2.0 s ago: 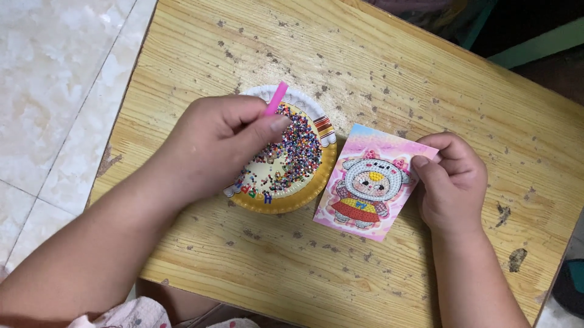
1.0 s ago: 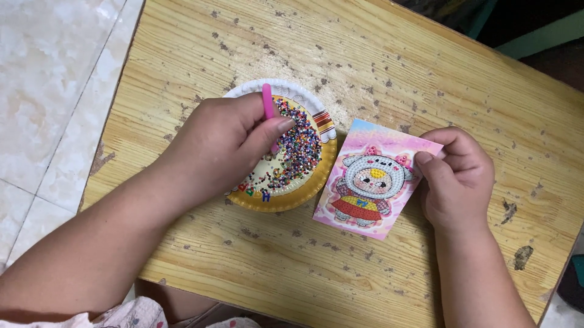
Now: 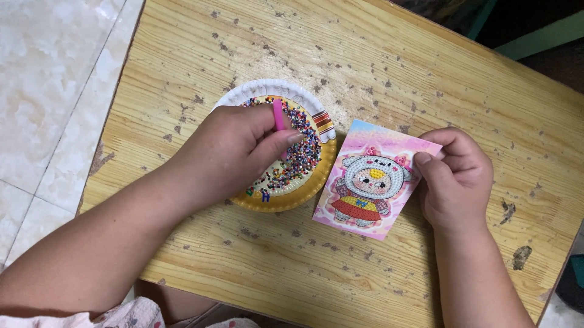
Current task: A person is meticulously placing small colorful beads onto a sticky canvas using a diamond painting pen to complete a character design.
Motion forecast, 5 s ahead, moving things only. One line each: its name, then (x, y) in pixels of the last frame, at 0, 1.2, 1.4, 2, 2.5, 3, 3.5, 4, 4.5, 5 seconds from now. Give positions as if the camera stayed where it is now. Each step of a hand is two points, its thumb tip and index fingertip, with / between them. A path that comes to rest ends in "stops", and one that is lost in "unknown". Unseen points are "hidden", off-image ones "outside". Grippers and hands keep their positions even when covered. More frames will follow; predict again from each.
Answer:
pink diamond painting pen: (280, 125) (278, 125) (281, 126) (284, 130) (272, 130) (261, 133) (316, 204) (320, 204) stops
left hand: (296, 135)/(283, 153) (294, 138)/(281, 151) (298, 141)/(275, 157) (302, 147)/(268, 168) (279, 143)/(277, 158) (268, 149)/(267, 158) (329, 206)/(352, 188) (332, 205)/(351, 187) stops
right hand: (419, 154)/(423, 146) (420, 155)/(423, 145) (419, 155)/(424, 145) (419, 155)/(424, 147) (419, 155)/(423, 146) (418, 154)/(421, 147) (411, 152)/(412, 147) stops

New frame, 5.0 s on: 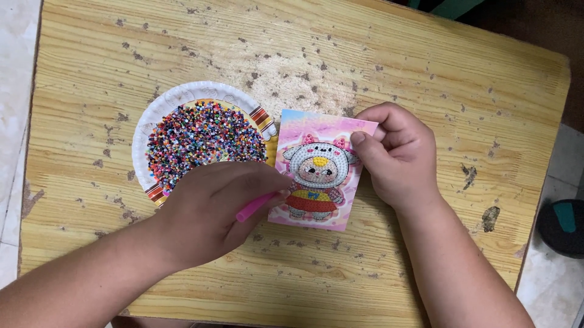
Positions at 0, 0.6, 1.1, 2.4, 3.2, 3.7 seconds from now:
pink diamond painting pen: (258, 204) (259, 202) (258, 203) (238, 171) (263, 210) (262, 207)
left hand: (277, 204)/(286, 183) (278, 203)/(287, 183) (279, 201)/(287, 183) (254, 184)/(270, 173) (273, 205)/(290, 184) (276, 205)/(289, 186)

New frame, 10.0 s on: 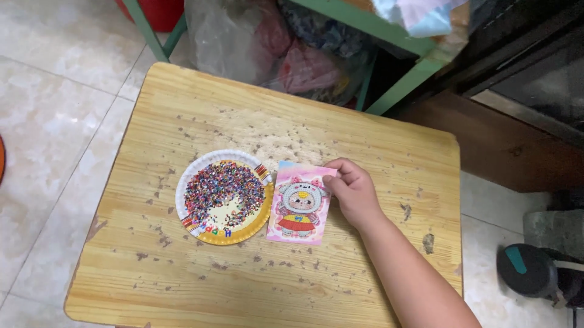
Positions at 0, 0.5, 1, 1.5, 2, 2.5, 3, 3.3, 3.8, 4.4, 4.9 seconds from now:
pink diamond painting pen: hidden (155, 156) (179, 162) (194, 175) (188, 178) (184, 171) (191, 173) (188, 182) (165, 217) (174, 219) (175, 217)

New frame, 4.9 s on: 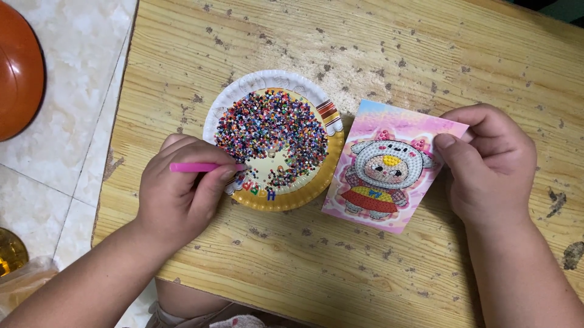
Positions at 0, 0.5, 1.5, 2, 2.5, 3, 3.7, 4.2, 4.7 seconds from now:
pink diamond painting pen: (205, 168) (219, 187) (219, 174) (230, 142) (201, 157) (183, 160) (182, 163) (191, 149) (190, 166)
left hand: (231, 166)/(235, 166) (243, 181)/(245, 178) (249, 173)/(246, 173) (257, 151)/(248, 157) (243, 160)/(230, 152) (243, 161)/(231, 161) (247, 173)/(233, 170) (246, 175)/(238, 162) (252, 163)/(240, 160)

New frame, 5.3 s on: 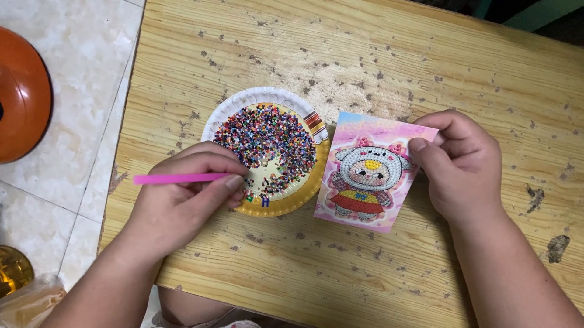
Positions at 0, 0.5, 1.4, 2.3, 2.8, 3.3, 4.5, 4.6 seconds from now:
pink diamond painting pen: (187, 179) (239, 240) (249, 220) (256, 228) (270, 230) (269, 292) (266, 310) (256, 315)
left hand: (238, 181)/(246, 176) (251, 210)/(252, 212) (249, 201)/(252, 205) (246, 203)/(250, 203) (243, 193)/(250, 196) (265, 244)/(274, 235) (271, 256)/(288, 234) (271, 258)/(285, 238)

